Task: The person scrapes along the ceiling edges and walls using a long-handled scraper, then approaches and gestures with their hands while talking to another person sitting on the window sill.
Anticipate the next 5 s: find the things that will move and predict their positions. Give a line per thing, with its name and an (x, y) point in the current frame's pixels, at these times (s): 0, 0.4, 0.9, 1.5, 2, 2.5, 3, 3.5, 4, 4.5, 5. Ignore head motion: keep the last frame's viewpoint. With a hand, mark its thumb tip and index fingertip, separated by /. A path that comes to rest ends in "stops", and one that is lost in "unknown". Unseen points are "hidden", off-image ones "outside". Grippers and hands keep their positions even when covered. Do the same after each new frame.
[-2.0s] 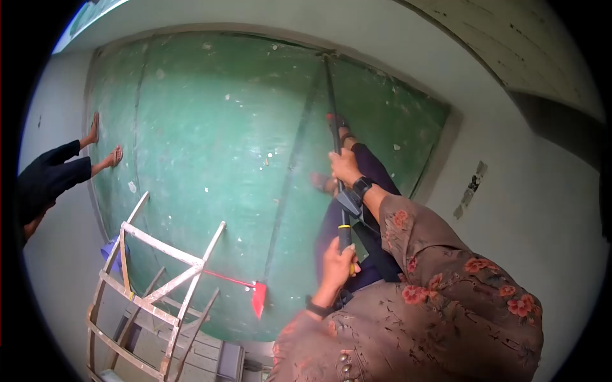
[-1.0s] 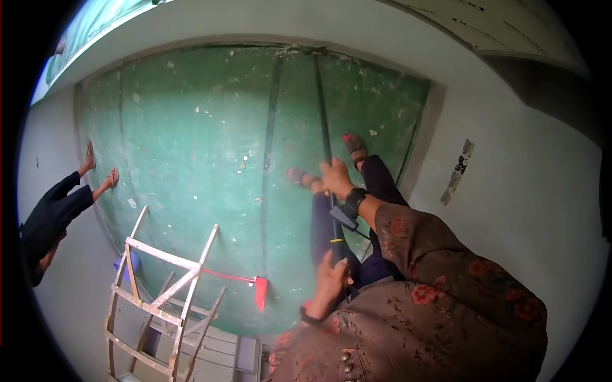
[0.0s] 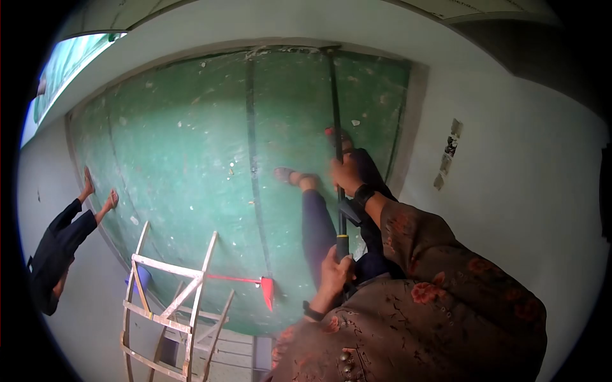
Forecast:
long-handled black scraper with yellow trim: (338, 145) (355, 152) (293, 164) (184, 176) (175, 132) (126, 106) (90, 117) (106, 109) (101, 111) (125, 97) (124, 97)
left hand: (350, 253)/(345, 245) (350, 261)/(344, 251) (312, 283)/(313, 274) (247, 270)/(253, 258) (196, 253)/(206, 247) (156, 218)/(166, 212) (138, 222)/(146, 217) (125, 217)/(132, 212) (131, 220)/(139, 216) (134, 216)/(142, 213) (147, 210)/(155, 207)
right hand: (330, 163)/(332, 161) (346, 163)/(345, 167) (292, 185)/(295, 187) (211, 194)/(220, 194) (226, 160)/(232, 155) (148, 109)/(153, 96) (100, 119)/(108, 112) (113, 118)/(122, 109) (112, 113)/(120, 107) (144, 99)/(154, 93) (142, 98)/(152, 93)

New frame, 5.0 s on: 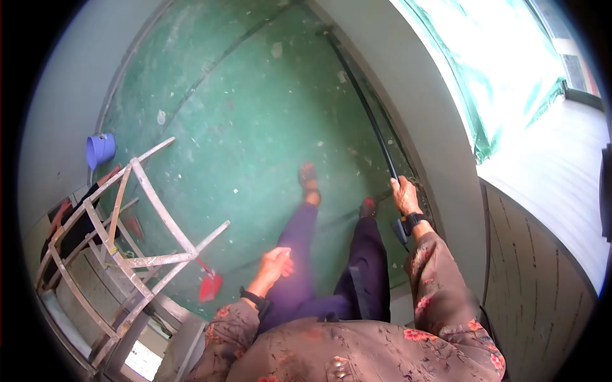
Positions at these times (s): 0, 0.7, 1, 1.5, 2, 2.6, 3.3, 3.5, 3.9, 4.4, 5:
long-handled black scraper with yellow trim: (369, 115) (367, 107) (370, 110) (394, 170) (387, 157) (394, 166) (377, 124) (372, 124) (358, 115) (334, 98) (330, 66)
left hand: (287, 250)/(289, 248) (292, 249)/(295, 249) (293, 250)/(296, 250) (295, 257)/(298, 257) (282, 255)/(284, 255) (284, 258)/(286, 259) (282, 257)/(286, 258) (275, 251)/(278, 252) (258, 242)/(262, 244) (241, 235)/(246, 236) (246, 213)/(251, 216)
right hand: (393, 176)/(397, 182) (389, 164)/(394, 168) (391, 167)/(395, 172) (409, 245)/(411, 252) (404, 233)/(407, 240) (411, 242)/(415, 246) (400, 190)/(405, 196) (395, 194)/(400, 201) (381, 189)/(389, 199) (360, 168)/(368, 178) (362, 137)/(371, 150)

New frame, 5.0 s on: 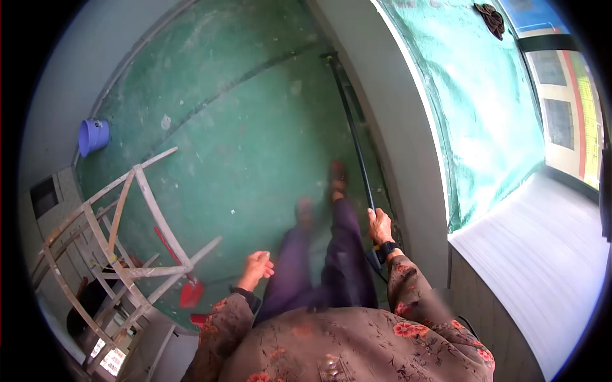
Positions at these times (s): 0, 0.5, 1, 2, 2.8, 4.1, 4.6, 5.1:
long-handled black scraper with yellow trim: (356, 139) (350, 95) (355, 99) (348, 97) (339, 76) (334, 67) (333, 67) (330, 60)
left hand: (268, 251)/(269, 252) (275, 242)/(277, 244) (269, 236)/(271, 239) (281, 231)/(284, 234) (281, 225)/(284, 228) (263, 207)/(266, 211) stops
right hand: (370, 206)/(374, 214) (367, 147)/(370, 156) (371, 152)/(375, 161) (363, 151)/(368, 157) (351, 124)/(356, 132) (350, 114)/(355, 124) (346, 115)/(352, 124) (341, 100)/(346, 110)

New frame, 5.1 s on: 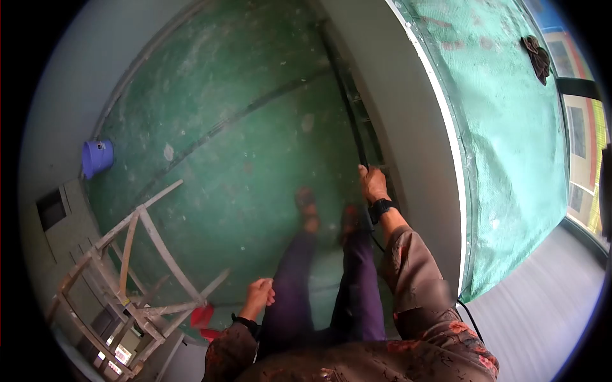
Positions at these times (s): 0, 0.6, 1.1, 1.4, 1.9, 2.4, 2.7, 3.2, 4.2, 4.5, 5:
long-handled black scraper with yellow trim: (349, 107) (345, 83) (367, 139) (368, 142) (354, 119) (368, 169) (358, 131) (343, 117) (322, 29) (314, 16) (317, 28)
left hand: (270, 279)/(274, 280) (267, 277)/(271, 278) (270, 279)/(273, 280) (269, 279)/(272, 280) (262, 275)/(266, 275) (255, 275)/(259, 275) (253, 272)/(258, 272) (227, 264)/(233, 267) (208, 196)/(215, 204) (198, 173)/(204, 182) (188, 152)/(194, 160)
right hand: (361, 163)/(366, 171) (358, 135)/(364, 146) (382, 210)/(387, 219) (383, 212)/(388, 221) (371, 184)/(377, 195) (380, 250)/(385, 261) (375, 205)/(380, 217) (365, 199)/(373, 213) (345, 79)/(356, 93) (335, 57)/(347, 72) (336, 77)/(348, 92)

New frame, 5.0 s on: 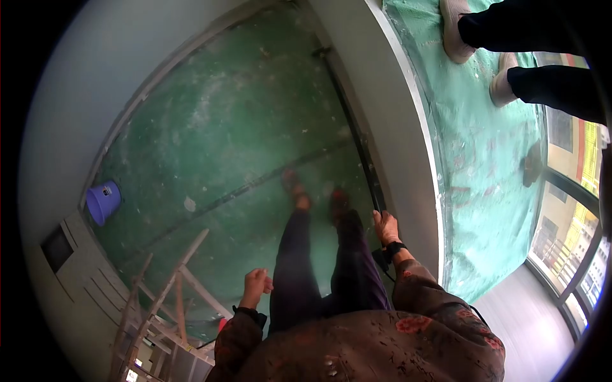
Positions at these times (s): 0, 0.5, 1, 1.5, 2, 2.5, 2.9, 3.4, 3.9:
long-handled black scraper with yellow trim: (357, 139) (351, 127) (344, 121) (333, 101) (332, 107) (316, 77) (313, 74) (307, 48) (326, 55)
left hand: (265, 267)/(268, 269) (265, 264)/(268, 266) (260, 263)/(262, 265) (254, 260)/(256, 261) (249, 255)/(253, 258) (243, 251)/(247, 253) (233, 249)/(238, 252) (236, 232)/(242, 234) (228, 210)/(234, 216)
right hand: (375, 209)/(380, 215) (371, 194)/(377, 200) (359, 183)/(364, 190) (348, 158)/(354, 167) (349, 173)/(356, 181) (332, 132)/(339, 142) (331, 129)/(340, 140) (335, 101)/(346, 111) (363, 120)/(372, 134)

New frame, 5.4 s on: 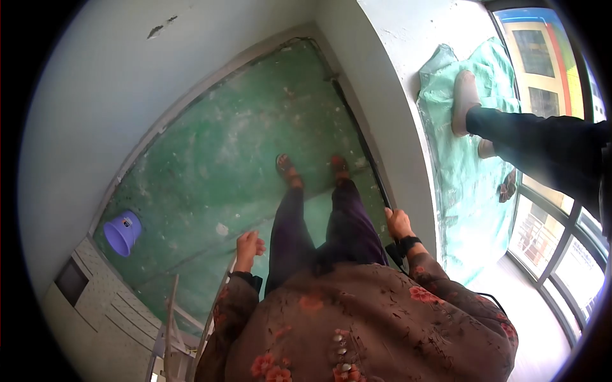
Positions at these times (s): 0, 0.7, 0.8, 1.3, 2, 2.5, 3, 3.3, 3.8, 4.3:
long-handled black scraper with yellow trim: (365, 150) (367, 143) (371, 161) (362, 162) (356, 152) (336, 105) (356, 117) (333, 104) (250, 124) (223, 101)
left hand: (256, 229)/(259, 231) (256, 229)/(259, 231) (254, 230)/(257, 232) (236, 225)/(239, 227) (232, 216)/(234, 219) (239, 211)/(242, 213) (248, 209)/(251, 214) (240, 206)/(245, 212) (252, 192)/(257, 186) (199, 177)/(210, 176)
right hand: (388, 206)/(392, 215) (387, 194)/(390, 203) (387, 212)/(391, 222) (379, 222)/(383, 231) (371, 206)/(374, 221) (367, 152)/(374, 159) (389, 173)/(395, 179) (355, 159)/(360, 167) (247, 182)/(260, 179) (229, 117)/(225, 124)

